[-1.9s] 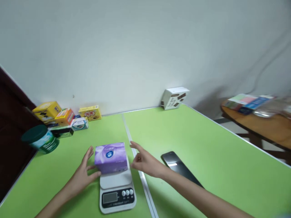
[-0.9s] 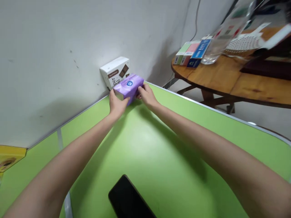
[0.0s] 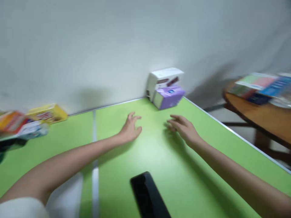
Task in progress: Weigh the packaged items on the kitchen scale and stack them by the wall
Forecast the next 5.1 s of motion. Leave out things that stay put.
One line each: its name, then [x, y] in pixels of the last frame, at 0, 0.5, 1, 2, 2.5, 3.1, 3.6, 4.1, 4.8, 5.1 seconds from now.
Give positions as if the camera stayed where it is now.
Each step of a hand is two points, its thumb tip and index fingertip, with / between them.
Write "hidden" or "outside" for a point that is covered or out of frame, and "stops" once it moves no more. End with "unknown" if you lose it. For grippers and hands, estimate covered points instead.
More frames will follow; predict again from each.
flat yellow snack box: [48, 114] [48, 114] [48, 114] [56, 140] [32, 210] [26, 204] [135, 120] [139, 91] [134, 94] [134, 94]
left hand: [141, 128]/[142, 119] [43, 194]/[54, 178] [40, 135]/[32, 123] [31, 168]/[36, 141] outside/[0, 207] outside/[28, 190] [127, 132]/[121, 120] [133, 100]/[129, 95] [113, 142]/[118, 131] [54, 207]/[69, 180]
right hand: [169, 121]/[168, 116] [57, 212]/[54, 192] [59, 134]/[65, 123] [67, 147]/[73, 133] outside/[68, 192] outside/[57, 183] [155, 133]/[157, 117] [139, 104]/[145, 92] [121, 145]/[114, 136] [65, 215]/[57, 191]

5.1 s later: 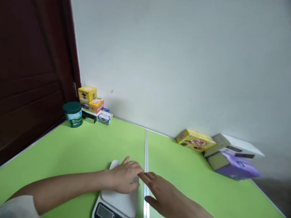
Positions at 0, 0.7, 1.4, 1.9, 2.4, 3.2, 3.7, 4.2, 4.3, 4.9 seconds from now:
green tub with lid: [73, 114] [75, 114] [112, 147] [129, 174] [177, 164] [215, 144] [206, 151] stops
left hand: [139, 185]/[146, 174] [75, 120]/[63, 108] [110, 158]/[103, 135] unknown
right hand: [149, 199]/[135, 175] [75, 118]/[85, 107] [106, 160]/[119, 132] [136, 212]/[151, 153] [196, 203]/[202, 172] [213, 163]/[226, 161] [214, 182]/[212, 172] [136, 202]/[125, 179] [120, 190]/[110, 172] [110, 128]/[112, 119]

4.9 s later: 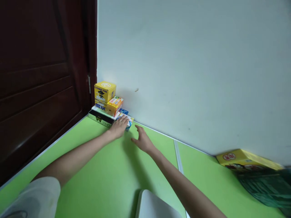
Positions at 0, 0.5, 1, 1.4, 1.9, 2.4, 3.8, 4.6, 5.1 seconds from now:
small white and blue box: [126, 124] [131, 128] [123, 135] [127, 147] outside outside outside outside outside
small white and yellow box: [129, 118] [139, 124] [130, 130] [124, 132] stops
left hand: [122, 130]/[129, 120] [129, 131]/[136, 122] [119, 139]/[116, 125] [123, 152]/[122, 140] outside/[153, 211] outside/[151, 211] outside [161, 195]/[172, 190] [116, 143]/[114, 127]
right hand: [131, 139]/[134, 125] [132, 135]/[134, 122] [128, 145]/[132, 130] [134, 155]/[134, 146] outside outside outside outside/[156, 192] [130, 143]/[132, 131]

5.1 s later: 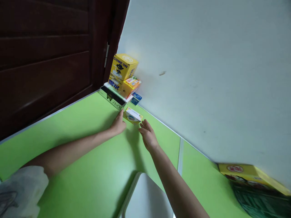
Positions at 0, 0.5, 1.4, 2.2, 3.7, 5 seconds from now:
small white and yellow box: [133, 116] [159, 164] outside outside hidden outside
orange soap pack: [130, 87] [130, 87] [130, 87] [130, 87] [130, 87] [173, 193]
left hand: [123, 124]/[124, 108] [133, 197]/[143, 156] outside/[155, 198] outside [138, 163]/[152, 157] [149, 195]/[156, 164]
right hand: [138, 128]/[141, 117] [175, 200]/[174, 169] outside outside [143, 181]/[140, 156] [177, 217]/[182, 174]

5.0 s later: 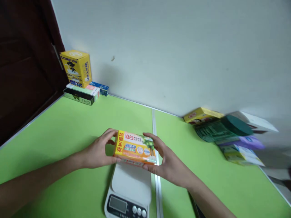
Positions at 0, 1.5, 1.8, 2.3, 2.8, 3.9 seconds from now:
orange soap pack: [135, 148] [262, 187] [244, 165] [234, 143] [288, 122] [272, 116]
left hand: [121, 159]/[123, 135] [267, 203]/[251, 171] [243, 174]/[235, 154] [233, 151]/[226, 132] outside/[283, 102] [272, 117]/[259, 99]
right hand: [144, 164]/[144, 134] [276, 206]/[264, 184] [259, 180]/[249, 168] [250, 159]/[246, 147] outside outside

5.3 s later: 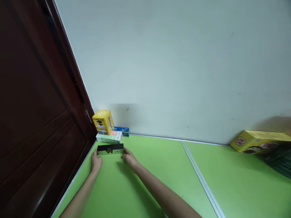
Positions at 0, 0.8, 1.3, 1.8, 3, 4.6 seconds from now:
long black and green box: [110, 150] outside outside outside outside hidden
tall yellow cartoon box: [103, 122] [103, 122] [103, 122] [103, 122] [103, 122] [119, 135]
left hand: [101, 156]/[98, 147] outside unknown
right hand: [122, 158]/[120, 147] outside outside unknown

